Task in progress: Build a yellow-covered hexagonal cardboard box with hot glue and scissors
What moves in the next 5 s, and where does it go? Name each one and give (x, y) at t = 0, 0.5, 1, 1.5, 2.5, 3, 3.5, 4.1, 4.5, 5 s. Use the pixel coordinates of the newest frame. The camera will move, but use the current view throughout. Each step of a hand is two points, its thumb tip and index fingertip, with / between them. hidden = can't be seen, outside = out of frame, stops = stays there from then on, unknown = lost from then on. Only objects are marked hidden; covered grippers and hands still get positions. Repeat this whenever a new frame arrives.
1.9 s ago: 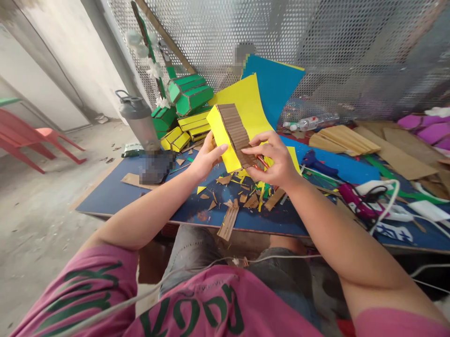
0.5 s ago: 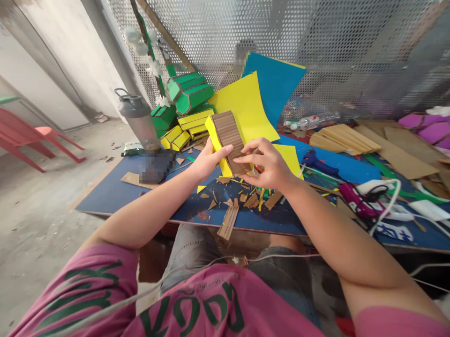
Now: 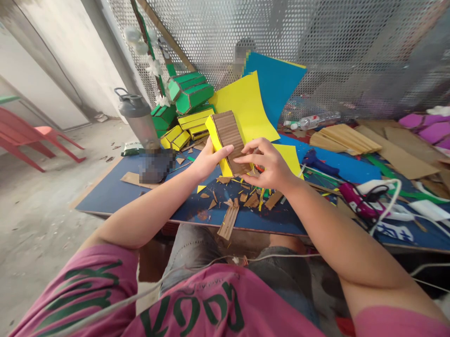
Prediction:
yellow-covered hexagonal cardboard box: (228, 142) (228, 141) (238, 152) stops
left hand: (232, 146)/(228, 129) (225, 146)/(228, 130) (212, 145)/(244, 136) (216, 150)/(249, 139) (216, 149)/(246, 140) (213, 147)/(245, 140) (215, 148)/(247, 140) (214, 145)/(245, 141) (211, 147)/(242, 139) (211, 153)/(243, 142)
right hand: (241, 173)/(234, 162) (241, 172)/(234, 162) (233, 184)/(226, 157) (232, 185)/(219, 158) stops

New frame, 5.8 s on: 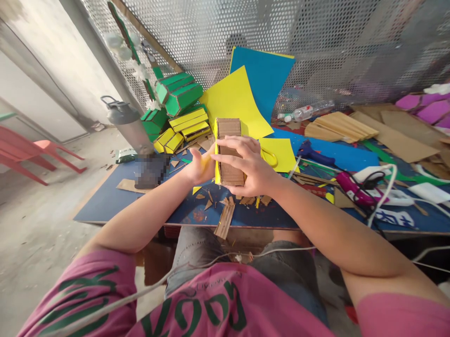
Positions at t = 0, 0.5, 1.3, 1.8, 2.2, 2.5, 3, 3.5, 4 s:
yellow-covered hexagonal cardboard box: (229, 153) (232, 147) (211, 156) stops
left hand: (194, 142)/(232, 139) (189, 121)/(213, 138) (192, 128)/(203, 160) (207, 146)/(225, 200) (217, 152)/(239, 212) (225, 154)/(244, 215) (226, 156)/(252, 214) (230, 156)/(257, 211) (232, 156)/(261, 208)
right hand: (226, 183)/(209, 156) (232, 170)/(220, 161) (226, 172)/(221, 162) (223, 170)/(221, 160) (228, 164)/(226, 169) stops

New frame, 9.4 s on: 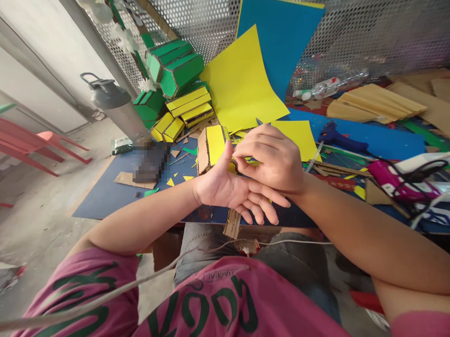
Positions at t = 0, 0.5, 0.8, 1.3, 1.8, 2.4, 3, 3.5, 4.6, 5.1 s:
left hand: (235, 142)/(283, 207) (238, 144)/(283, 210) (245, 149)/(281, 208) (241, 144)/(282, 208) (234, 140)/(248, 213) (246, 153)/(242, 216) (237, 143)/(232, 196) (236, 139)/(232, 202) (243, 139)/(228, 204) (242, 141)/(226, 205)

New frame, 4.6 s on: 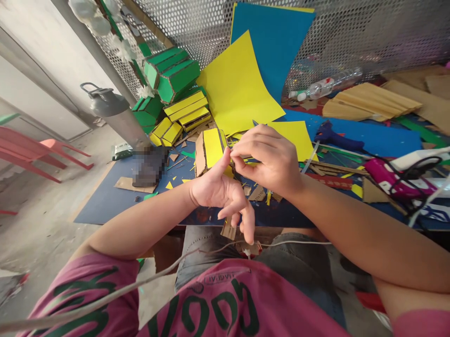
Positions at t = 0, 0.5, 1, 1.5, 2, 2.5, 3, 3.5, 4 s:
left hand: (237, 142)/(224, 206) (237, 144)/(223, 207) (232, 143)/(221, 210) (229, 139)/(233, 199) (230, 138)/(233, 206) (226, 137)/(232, 210) (227, 141)/(227, 221) (223, 144)/(228, 224) (227, 145)/(225, 222)

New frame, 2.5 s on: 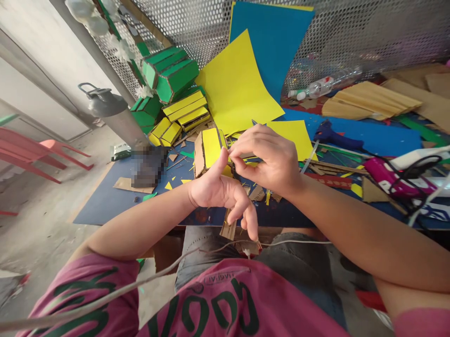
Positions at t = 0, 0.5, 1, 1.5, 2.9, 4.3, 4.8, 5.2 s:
left hand: (224, 137)/(230, 210) (225, 141)/(225, 222) (221, 144)/(227, 224) (226, 145)/(224, 222) (230, 152)/(214, 206) (221, 144)/(248, 212) (220, 144)/(243, 218) (225, 145)/(235, 223)

